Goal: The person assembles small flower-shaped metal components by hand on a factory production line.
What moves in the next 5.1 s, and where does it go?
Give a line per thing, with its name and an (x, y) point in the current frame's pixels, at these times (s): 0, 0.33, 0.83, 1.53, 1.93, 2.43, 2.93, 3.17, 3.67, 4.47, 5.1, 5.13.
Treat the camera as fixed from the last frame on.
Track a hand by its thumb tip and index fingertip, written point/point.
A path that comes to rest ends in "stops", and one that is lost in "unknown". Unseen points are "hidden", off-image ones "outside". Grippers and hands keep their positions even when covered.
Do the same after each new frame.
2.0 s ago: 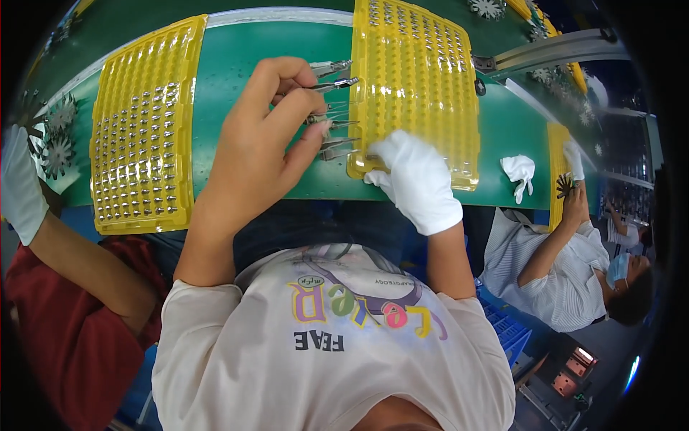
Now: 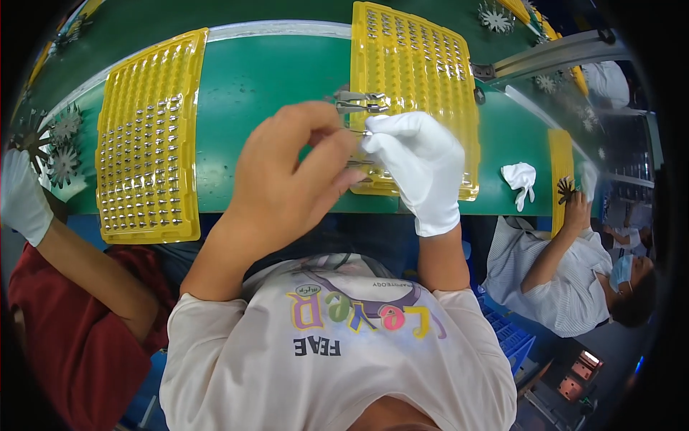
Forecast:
flower-shaped metal fixture with clips: (351, 135) (344, 144) (334, 138) (339, 150) (346, 155) (359, 147) (340, 129) (337, 132) (357, 150) (356, 137) (358, 144) (357, 142)
left hand: (344, 158)/(348, 139) (335, 157)/(338, 143) (323, 142)/(321, 131) (328, 155)/(335, 146) (334, 166)/(346, 152) (341, 169)/(351, 148) (315, 142)/(322, 125) (318, 146)/(322, 131) (337, 158)/(349, 144) (345, 163)/(349, 155) (325, 181)/(336, 163) (324, 180)/(335, 164)
right hand: (369, 140)/(367, 126) (388, 173)/(390, 150) (388, 189)/(395, 170) (381, 163)/(376, 143) (369, 163)/(364, 147) (377, 143)/(378, 122) (403, 190)/(410, 171) (403, 187)/(407, 175) (394, 166)/(397, 151) (373, 163)/(376, 147) (364, 164)/(372, 154) (365, 165)/(373, 153)

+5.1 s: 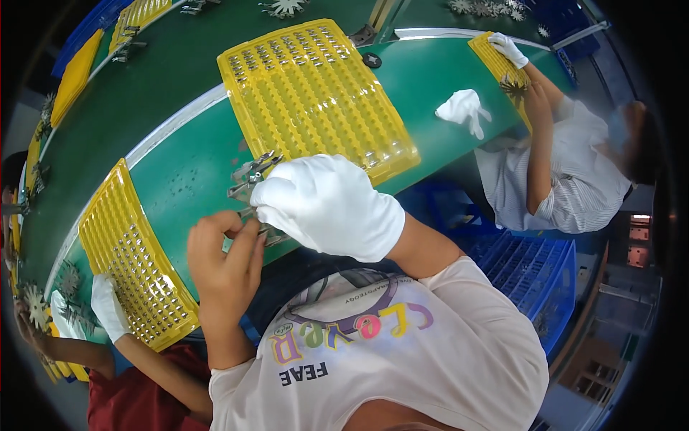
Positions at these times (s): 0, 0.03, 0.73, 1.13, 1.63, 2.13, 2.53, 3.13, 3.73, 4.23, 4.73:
flower-shaped metal fixture with clips: (258, 196) (257, 195) (240, 219) (253, 226) (258, 224) (257, 200) (256, 204) (243, 204) (254, 200) (252, 208) (257, 205)
left hand: (258, 236)/(252, 222) (257, 236)/(252, 222) (227, 221)/(229, 207) (241, 221)/(243, 212) (254, 228)/(252, 220) (264, 227)/(249, 206) (243, 226)/(238, 215) (232, 222)/(226, 213) (247, 218)/(246, 202) (251, 220)/(248, 216) (259, 221)/(256, 216)
right hand: (270, 210)/(269, 199) (269, 211)/(268, 199) (378, 152)/(378, 148) (300, 191)/(291, 184) (287, 205)/(277, 196) (275, 197)/(270, 188) (356, 171)/(349, 156) (382, 177)/(380, 158) (337, 183)/(317, 164) (283, 206)/(282, 200) (278, 213)/(276, 205)

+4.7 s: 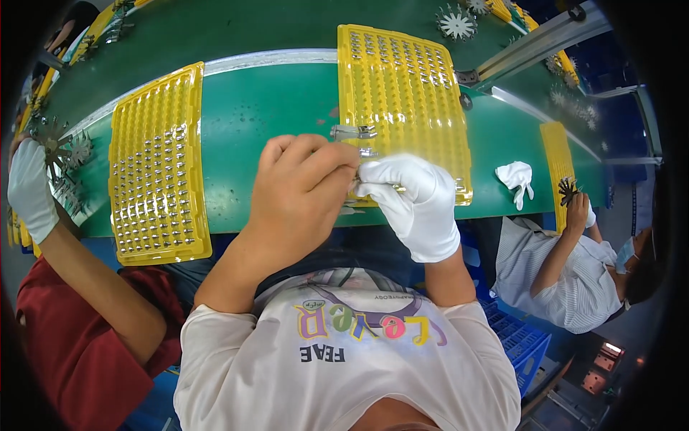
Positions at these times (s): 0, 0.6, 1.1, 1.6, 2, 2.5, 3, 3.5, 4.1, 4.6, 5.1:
flower-shaped metal fixture with clips: (353, 167) (354, 165) (337, 153) (345, 158) (344, 160) (350, 165) (342, 170) (323, 178) (325, 161) (333, 171) (326, 186)
left hand: (345, 183)/(349, 175) (332, 187)/(338, 176) (318, 161)/(325, 152) (331, 165)/(335, 152) (333, 168)/(337, 157) (338, 172)/(339, 167) (335, 168)/(335, 162) (319, 166)/(318, 160) (319, 152)/(321, 150) (308, 165)/(318, 158) (307, 192)/(314, 183)
right hand: (365, 184)/(369, 176) (391, 179)/(391, 159) (463, 175)/(468, 175) (437, 180)/(441, 175) (379, 169)/(376, 159) (378, 167)/(376, 157) (368, 162)/(364, 147) (365, 146)/(363, 135) (348, 163)/(346, 146) (330, 164)/(330, 160) (331, 189)/(329, 180)

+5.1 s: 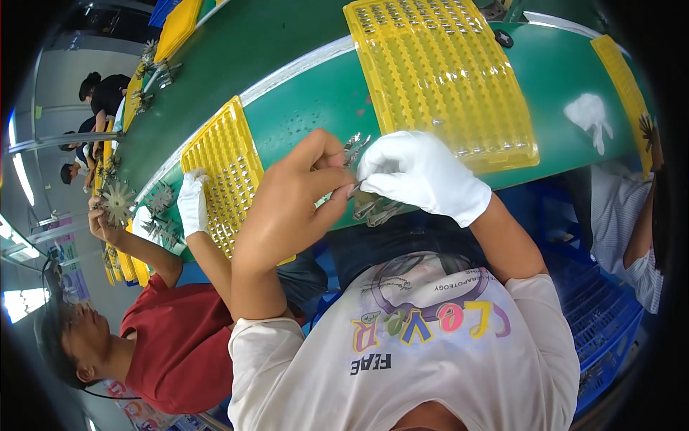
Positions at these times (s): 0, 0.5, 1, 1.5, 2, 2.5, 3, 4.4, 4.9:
flower-shaped metal fixture with clips: (365, 183) (364, 193) (368, 183) (363, 185) (367, 187) (351, 174) (367, 182) (375, 177) (354, 172)
small silver metal piece: (449, 121) (449, 121) (449, 121) (449, 121) (449, 121) (415, 144) (378, 170) hidden hidden
left hand: (346, 195)/(349, 185) (349, 195)/(345, 191) (353, 198)/(350, 183) (346, 192)/(344, 178) (346, 196)/(348, 183) (337, 179)/(339, 166) (357, 183)/(358, 171) (370, 210)/(364, 184) (339, 182)/(340, 165)
right hand: (371, 185)/(369, 176) (366, 187)/(366, 188) (369, 181)/(370, 182) (382, 174)/(377, 156) (388, 177)/(388, 169) (450, 119)/(454, 117) (396, 172)/(394, 160) (389, 169)/(381, 161) (488, 144)/(490, 143)

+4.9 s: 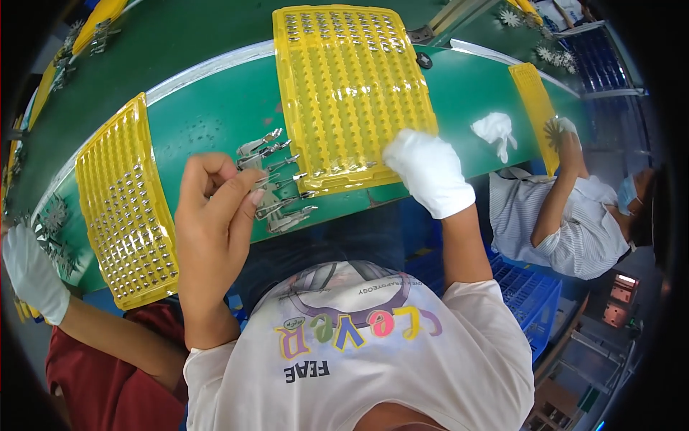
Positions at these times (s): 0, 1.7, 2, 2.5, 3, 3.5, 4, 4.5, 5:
flower-shaped metal fixture with clips: (269, 185) (279, 202) (281, 198) (281, 199) (287, 200) (289, 199) (295, 181) (292, 189) (283, 179)
left hand: (252, 196)/(255, 178) (265, 194)/(261, 187) (274, 191)/(270, 184) (271, 203)/(278, 182) (276, 206)/(284, 187) (280, 206)/(287, 189) (291, 199)/(295, 178) (273, 198)/(277, 184) (264, 189)/(268, 176)
right hand: (396, 158)/(398, 158) (402, 148)/(402, 143) (400, 142)/(395, 139) (342, 173)/(337, 160) (321, 184)/(316, 169) (319, 185)/(316, 172) (317, 182)/(314, 173) (404, 171)/(404, 152) (420, 175)/(422, 158)

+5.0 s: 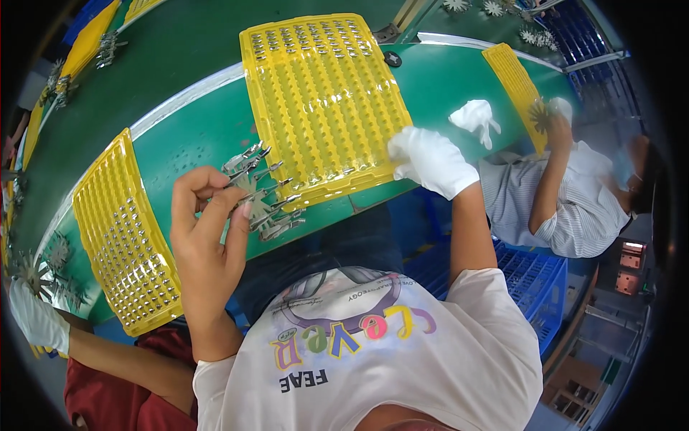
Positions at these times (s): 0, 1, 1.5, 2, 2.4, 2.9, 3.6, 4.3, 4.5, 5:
flower-shaped metal fixture with clips: (257, 195) (269, 202) (268, 185) (271, 196) (269, 194) (270, 194) (277, 206) (286, 201) (297, 222) (264, 219)
left hand: (242, 206)/(242, 194) (260, 215)/(258, 207) (268, 209)/(262, 190) (256, 217)/(254, 203) (255, 209)/(252, 196) (259, 204)/(260, 189) (273, 218)/(269, 212) (280, 215)/(275, 201) (283, 219)/(280, 209) (261, 218)/(257, 213)
right hand: (402, 171)/(400, 154) (295, 195)/(292, 184) (286, 189)/(285, 180) (405, 163)/(407, 146) (411, 167)/(413, 151) (392, 161)/(395, 152) (304, 197)/(302, 187) (315, 195)/(310, 185) (315, 201)/(309, 192) (353, 155)/(351, 149)

